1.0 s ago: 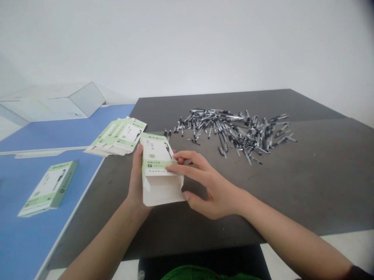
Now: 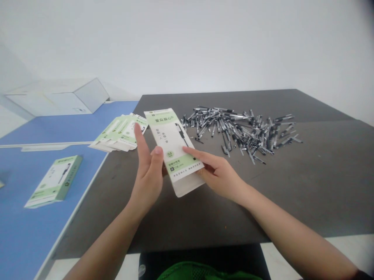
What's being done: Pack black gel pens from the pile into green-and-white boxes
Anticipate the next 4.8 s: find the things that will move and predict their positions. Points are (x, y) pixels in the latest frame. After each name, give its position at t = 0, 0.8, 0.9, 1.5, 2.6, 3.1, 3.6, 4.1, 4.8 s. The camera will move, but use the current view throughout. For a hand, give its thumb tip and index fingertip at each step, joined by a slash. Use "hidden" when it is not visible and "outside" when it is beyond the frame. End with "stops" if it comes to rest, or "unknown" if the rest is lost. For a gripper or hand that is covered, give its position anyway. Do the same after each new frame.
green-and-white pen box: (174, 149) (180, 139) (180, 139) (181, 144) (180, 139) (181, 139) (182, 141) (177, 137) (156, 146)
right hand: (194, 168)/(181, 149) (190, 187)/(184, 145) (189, 179)/(184, 146) (188, 181)/(184, 144) (191, 173)/(186, 146) (190, 170)/(187, 150) (193, 170)/(190, 148) (197, 162)/(192, 149) (192, 171)/(190, 155)

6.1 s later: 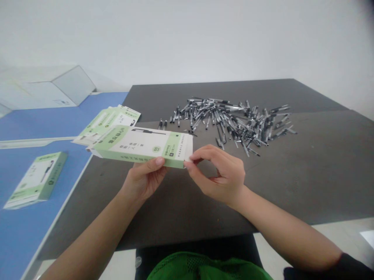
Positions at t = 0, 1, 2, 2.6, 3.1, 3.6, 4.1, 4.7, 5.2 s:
green-and-white pen box: (143, 145) (159, 150) (131, 138) (138, 166) (139, 165) (129, 170) stops
black gel pen: hidden hidden hidden (196, 123) (196, 123) (196, 123) (197, 131) (203, 136) (199, 158)
left hand: (167, 156)/(159, 126) (162, 162)/(174, 134) (141, 168)/(159, 143) (128, 179)/(127, 157) (128, 173)/(127, 152) (174, 174)/(180, 175) (181, 158)/(183, 162) (184, 164)/(186, 167) (181, 143)/(184, 148)
right hand: (189, 165)/(190, 168) (183, 195)/(170, 153) (189, 167)/(183, 153) (238, 145)/(228, 145) (219, 140)/(219, 139) (203, 126)/(194, 125) (202, 130)/(193, 129) (202, 140)/(210, 142) (198, 163)/(207, 168)

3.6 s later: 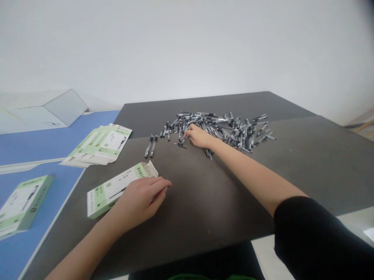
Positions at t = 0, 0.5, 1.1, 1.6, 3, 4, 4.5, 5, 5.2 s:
black gel pen: (185, 137) (187, 144) (192, 148) (187, 171) (176, 175) (181, 180) (180, 184) (176, 187) (180, 181)
left hand: (164, 189)/(171, 189) (172, 171)/(174, 175) (175, 177)/(178, 180) (170, 157)/(174, 162) (153, 159)/(162, 158) (169, 173)/(172, 177) (171, 180)/(176, 188) (167, 172)/(173, 184) (153, 169)/(159, 163)
right hand: (192, 138)/(185, 138) (192, 143)/(183, 142) (192, 152)/(200, 153) (188, 175)/(197, 180) (185, 182)/(188, 186) (187, 182)/(184, 185) (188, 186)/(184, 190) (183, 189)/(179, 194) (187, 183)/(181, 189)

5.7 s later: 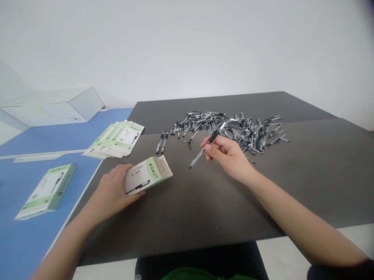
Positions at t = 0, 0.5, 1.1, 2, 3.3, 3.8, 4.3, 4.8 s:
green-and-white pen box: (143, 177) (156, 182) (167, 187) (159, 179) (144, 179) (144, 180) (135, 186) (135, 186)
black gel pen: (207, 145) (256, 144) (173, 150) (168, 163) hidden hidden hidden hidden
black gel pen: hidden hidden hidden hidden (209, 132) (214, 138) (179, 162) (181, 171)
left hand: (142, 188)/(135, 168) (151, 198)/(142, 171) (167, 207)/(154, 174) (160, 191)/(143, 173) (144, 188)/(133, 169) (147, 183)/(134, 162) (184, 148)/(183, 163) (186, 163)/(188, 171)
right hand: (203, 146)/(202, 148) (214, 152)/(205, 165) (165, 161)/(160, 147) (175, 163)/(171, 164) (208, 136)/(213, 131) (215, 144)/(218, 149) (216, 153)/(212, 156) (221, 144)/(219, 145)

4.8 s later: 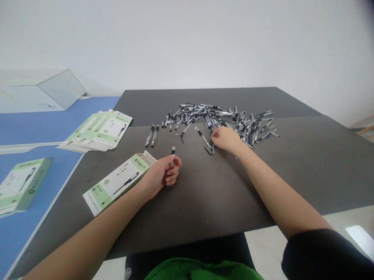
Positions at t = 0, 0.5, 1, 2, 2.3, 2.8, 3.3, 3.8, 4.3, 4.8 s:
black gel pen: (171, 166) (179, 168) (182, 170) (176, 164) (174, 162) (173, 161) (171, 161) (179, 167) stops
thin pen ink refill: hidden (214, 139) (214, 124) (179, 150) hidden hidden hidden hidden hidden hidden
small silver pen tip cone: hidden hidden hidden hidden hidden (192, 126) (194, 121) (191, 147) (190, 152) (187, 155)
left hand: (177, 157)/(179, 166) (186, 162)/(187, 172) (191, 166)/(194, 173) (182, 159)/(189, 167) (178, 155)/(185, 166) (177, 156)/(182, 167) (177, 155)/(181, 165) (187, 163)/(190, 175) (188, 165)/(189, 175) (184, 158)/(188, 170)
right hand: (214, 139)/(212, 140) (211, 140)/(214, 136) (209, 119)/(212, 128) (204, 136)/(198, 132) (216, 136)/(208, 138) (193, 127)/(196, 127) (195, 123)/(194, 125) (191, 146)/(190, 147) (190, 152)/(192, 154) (182, 158)/(188, 156)

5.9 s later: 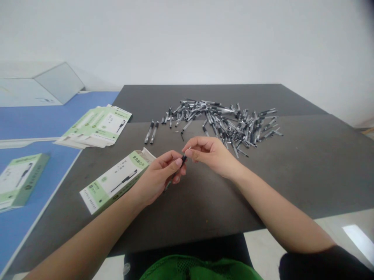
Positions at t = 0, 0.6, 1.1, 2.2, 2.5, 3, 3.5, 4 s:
green-and-white pen box: (116, 181) (116, 181) (116, 181) (116, 181) (116, 181) (116, 181) (116, 181) (130, 173)
black gel pen: (177, 169) (176, 170) (175, 163) (177, 173) (181, 170) (186, 172) (185, 176) (159, 150)
clear and black pen cap: hidden hidden hidden (241, 137) (220, 141) (198, 162) (196, 171) (176, 141)
left hand: (184, 159)/(182, 166) (185, 161)/(182, 167) (183, 161)/(180, 166) (187, 163)/(187, 170) (189, 166)/(190, 172) (193, 170)/(192, 175) (191, 176)/(191, 185) (134, 184)/(120, 167)
right hand: (179, 155)/(184, 154) (178, 160)/(186, 157) (175, 152)/(186, 155) (236, 139)/(231, 138) (222, 142)/(215, 142) (201, 161)/(200, 160) (201, 173)/(201, 171) (183, 142)/(178, 143)

